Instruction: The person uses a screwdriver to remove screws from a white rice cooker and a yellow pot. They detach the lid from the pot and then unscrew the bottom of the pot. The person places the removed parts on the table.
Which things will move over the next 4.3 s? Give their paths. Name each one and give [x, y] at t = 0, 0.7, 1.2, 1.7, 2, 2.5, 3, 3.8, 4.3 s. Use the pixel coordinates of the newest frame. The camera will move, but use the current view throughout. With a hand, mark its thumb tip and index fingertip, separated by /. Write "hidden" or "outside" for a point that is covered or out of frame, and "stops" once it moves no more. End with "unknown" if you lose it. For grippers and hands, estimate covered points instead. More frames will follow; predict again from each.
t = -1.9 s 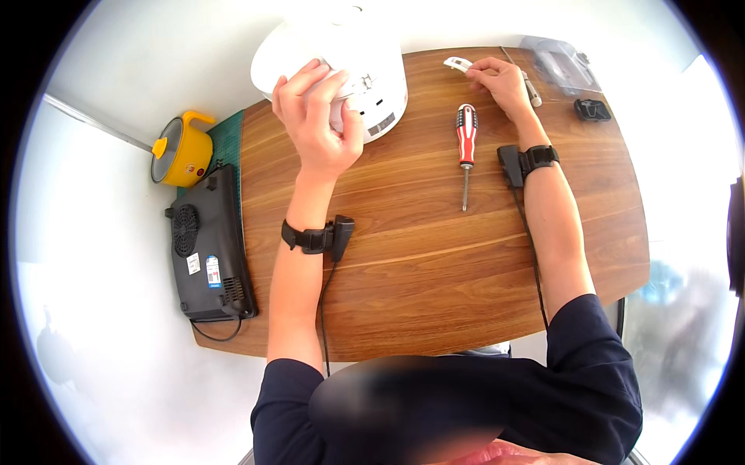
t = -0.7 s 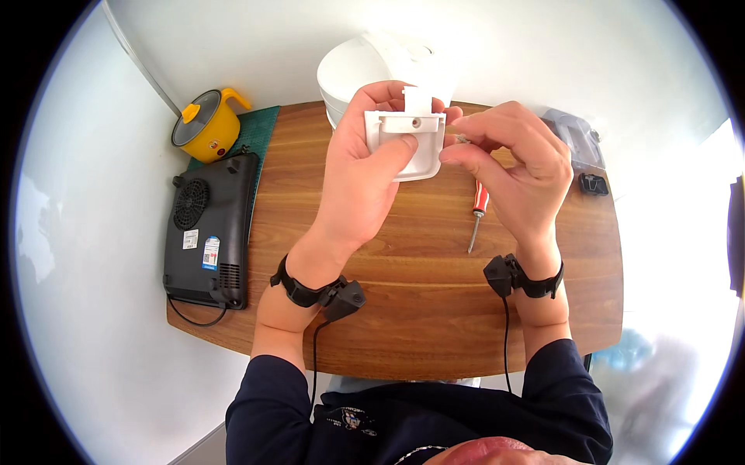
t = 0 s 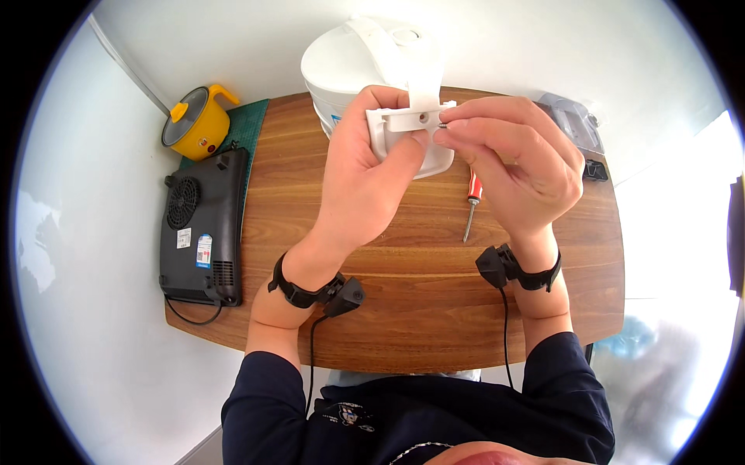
white plastic hinge cover: [413, 136] [422, 144] [419, 140] [413, 133] [410, 131] [390, 118] [420, 107] [415, 142] [413, 139]
left hand: [419, 133]/[417, 102] [428, 144]/[425, 112] [425, 140]/[429, 107] [416, 130]/[416, 101] [414, 124]/[410, 100] [410, 115]/[400, 98] [411, 117]/[407, 104] [403, 158]/[412, 154] [403, 151]/[410, 145]
right hand: [450, 132]/[454, 127] [441, 140]/[442, 134] [433, 133]/[431, 126] [425, 122]/[427, 119] [433, 126]/[427, 116] [460, 109]/[457, 79] [438, 124]/[441, 106] [438, 139]/[440, 133] [437, 135]/[439, 126]

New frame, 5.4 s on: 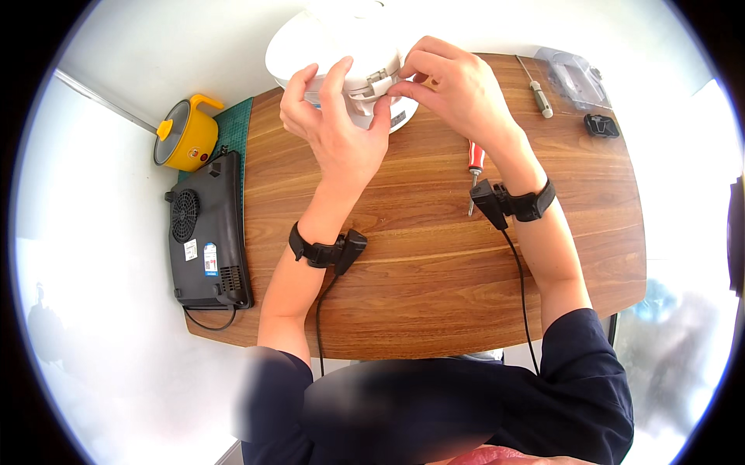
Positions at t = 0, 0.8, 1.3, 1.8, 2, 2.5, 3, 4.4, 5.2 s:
white rice cooker: [342, 56] [342, 60] [343, 63] [346, 66] [348, 67] [352, 71] [350, 77] [352, 97] [352, 97]
small metal screw: hidden hidden hidden hidden hidden hidden [389, 152] [389, 152] [400, 171]
left hand: [380, 96]/[346, 57] [382, 95]/[345, 54] [381, 95]/[345, 55] [375, 93]/[344, 55] [369, 90]/[345, 53] [366, 88]/[344, 53] [377, 85]/[343, 52] [375, 106]/[369, 74] [396, 171]/[398, 165]
right hand: [395, 88]/[414, 80] [392, 85]/[407, 73] [399, 86]/[384, 34] [395, 82]/[389, 35] [394, 83]/[388, 37] [394, 79]/[390, 36] [393, 81]/[387, 36] [428, 60]/[412, 8] [490, 145]/[465, 133]

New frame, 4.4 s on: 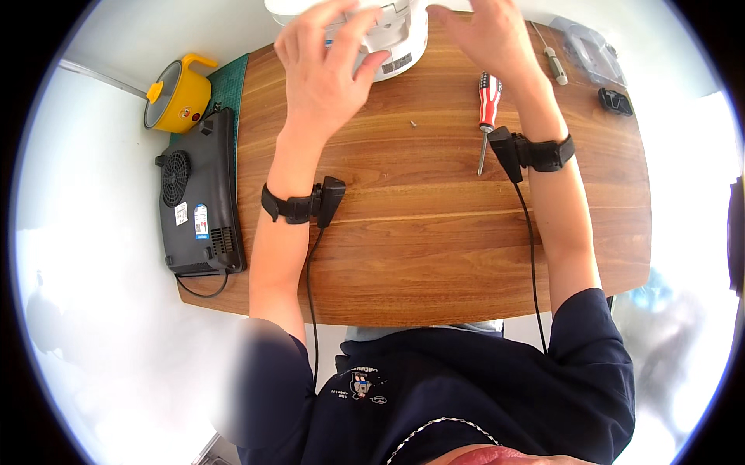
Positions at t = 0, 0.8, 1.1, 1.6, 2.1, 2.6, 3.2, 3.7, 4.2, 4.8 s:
stars-and-stripes screwdriver: [488, 112] [492, 109] [476, 108] [486, 94] [480, 92] [480, 90] [479, 89] [464, 86] [459, 114] [449, 103]
small metal screw: [412, 123] [407, 124] [411, 112] [419, 92] [416, 89] [413, 83] [416, 82] [400, 66] [392, 38] [386, 34]
left hand: [383, 51]/[378, 16] [401, 125]/[403, 119] [396, 124]/[399, 116] [414, 95]/[419, 89] [404, 84]/[411, 81] [405, 83]/[412, 81] [408, 80]/[412, 79] [391, 65]/[396, 58] [378, 48]/[394, 39] [380, 36]/[395, 32]
right hand: [443, 7]/outside [502, 106]/[476, 90] [488, 109]/[478, 93] [497, 97]/[490, 87] [495, 95]/[490, 86] [493, 95]/[490, 84] [494, 93]/[490, 82] [481, 97]/[482, 86] [466, 148]/[474, 145] [452, 138]/[456, 131]

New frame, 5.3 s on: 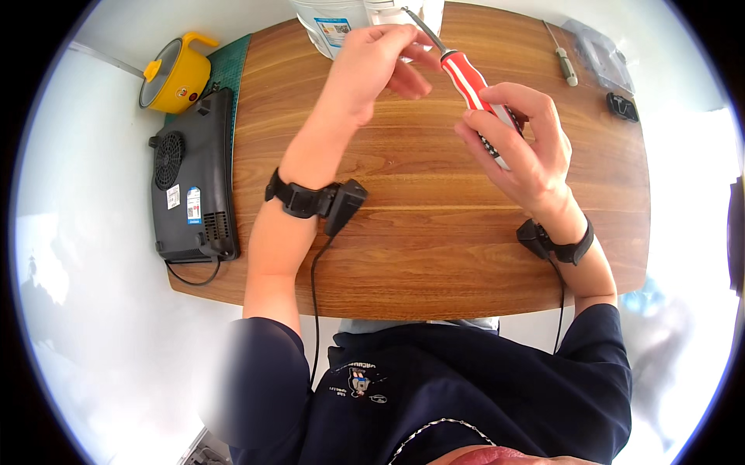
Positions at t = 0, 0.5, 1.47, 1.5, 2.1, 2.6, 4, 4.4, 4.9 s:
white rice cooker: [363, 16] [377, 19] outside outside [382, 3] stops
white plastic hinge cover: [388, 8] [388, 8] [399, 4] [399, 5] [404, 5] [423, 4] [433, 6] stops
stars-and-stripes screwdriver: [467, 83] [467, 82] [495, 70] [495, 70] [498, 73] [513, 68] [527, 68] [527, 64] [531, 62]
small metal screw: [404, 8] [406, 9] [442, 7] [442, 8] [430, 10] hidden hidden hidden hidden
left hand: [418, 31]/[437, 38] [372, 13]/outside [419, 14]/outside [419, 14]/outside [420, 7]/outside [426, 8]/outside [434, 8]/outside stops
right hand: [469, 126]/[473, 115] [468, 125]/[470, 115] [487, 110]/[508, 99] [488, 111]/[508, 101] [495, 112]/[519, 67] [534, 94]/[546, 79] [563, 92]/[564, 78] [562, 96]/[557, 85] [563, 84]/[569, 73]

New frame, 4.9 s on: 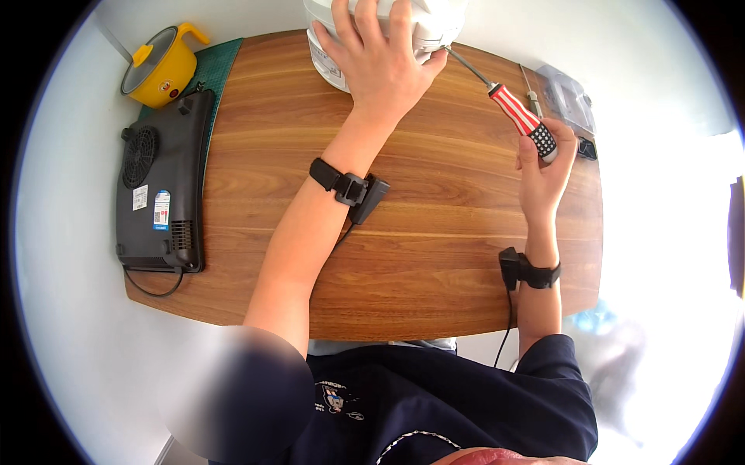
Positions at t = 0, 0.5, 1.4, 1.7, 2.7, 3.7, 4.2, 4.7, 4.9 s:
right hand: [535, 128]/[542, 118] [505, 136]/[525, 110] [531, 131]/[532, 109] [540, 119]/[527, 112] [510, 126]/[517, 105] [526, 116]/[504, 102] [527, 114]/[500, 102] [510, 115]/[496, 105] [516, 111]/[497, 101]

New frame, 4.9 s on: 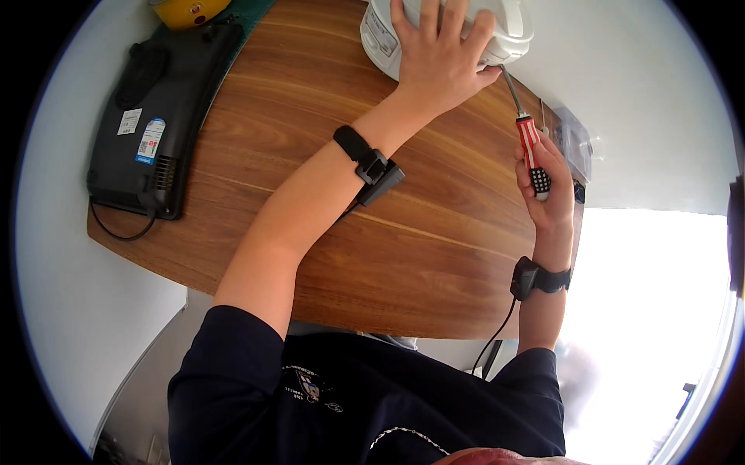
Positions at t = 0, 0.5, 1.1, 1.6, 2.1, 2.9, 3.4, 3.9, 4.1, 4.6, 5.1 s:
white rice cooker: [445, 30] [445, 26] [456, 11] [458, 19] [452, 23] [442, 33] [437, 29] [435, 36] [444, 38] [486, 66] [535, 109]
stars-and-stripes screwdriver: [527, 137] [522, 135] [508, 147] [490, 142] [487, 146] [485, 138] [481, 137] [476, 139] [482, 136] [511, 131] [525, 140]
left hand: [494, 70]/[495, 18] [486, 66]/[491, 18] [483, 63]/[486, 18] [483, 66]/[488, 23] [482, 65]/[485, 25] [371, 18]/outside outside outside [480, 0]/outside [535, 41]/[505, 27] [524, 110]/[515, 16]
right hand: [540, 143]/[524, 128] [530, 138]/[512, 130] [508, 156]/[502, 144] [487, 154]/[494, 136] [510, 140]/[505, 134] [490, 139]/[490, 132] [489, 142]/[493, 131] [476, 154]/[486, 132] [484, 147]/[490, 131] [518, 135]/[510, 123] [524, 136]/[515, 129]

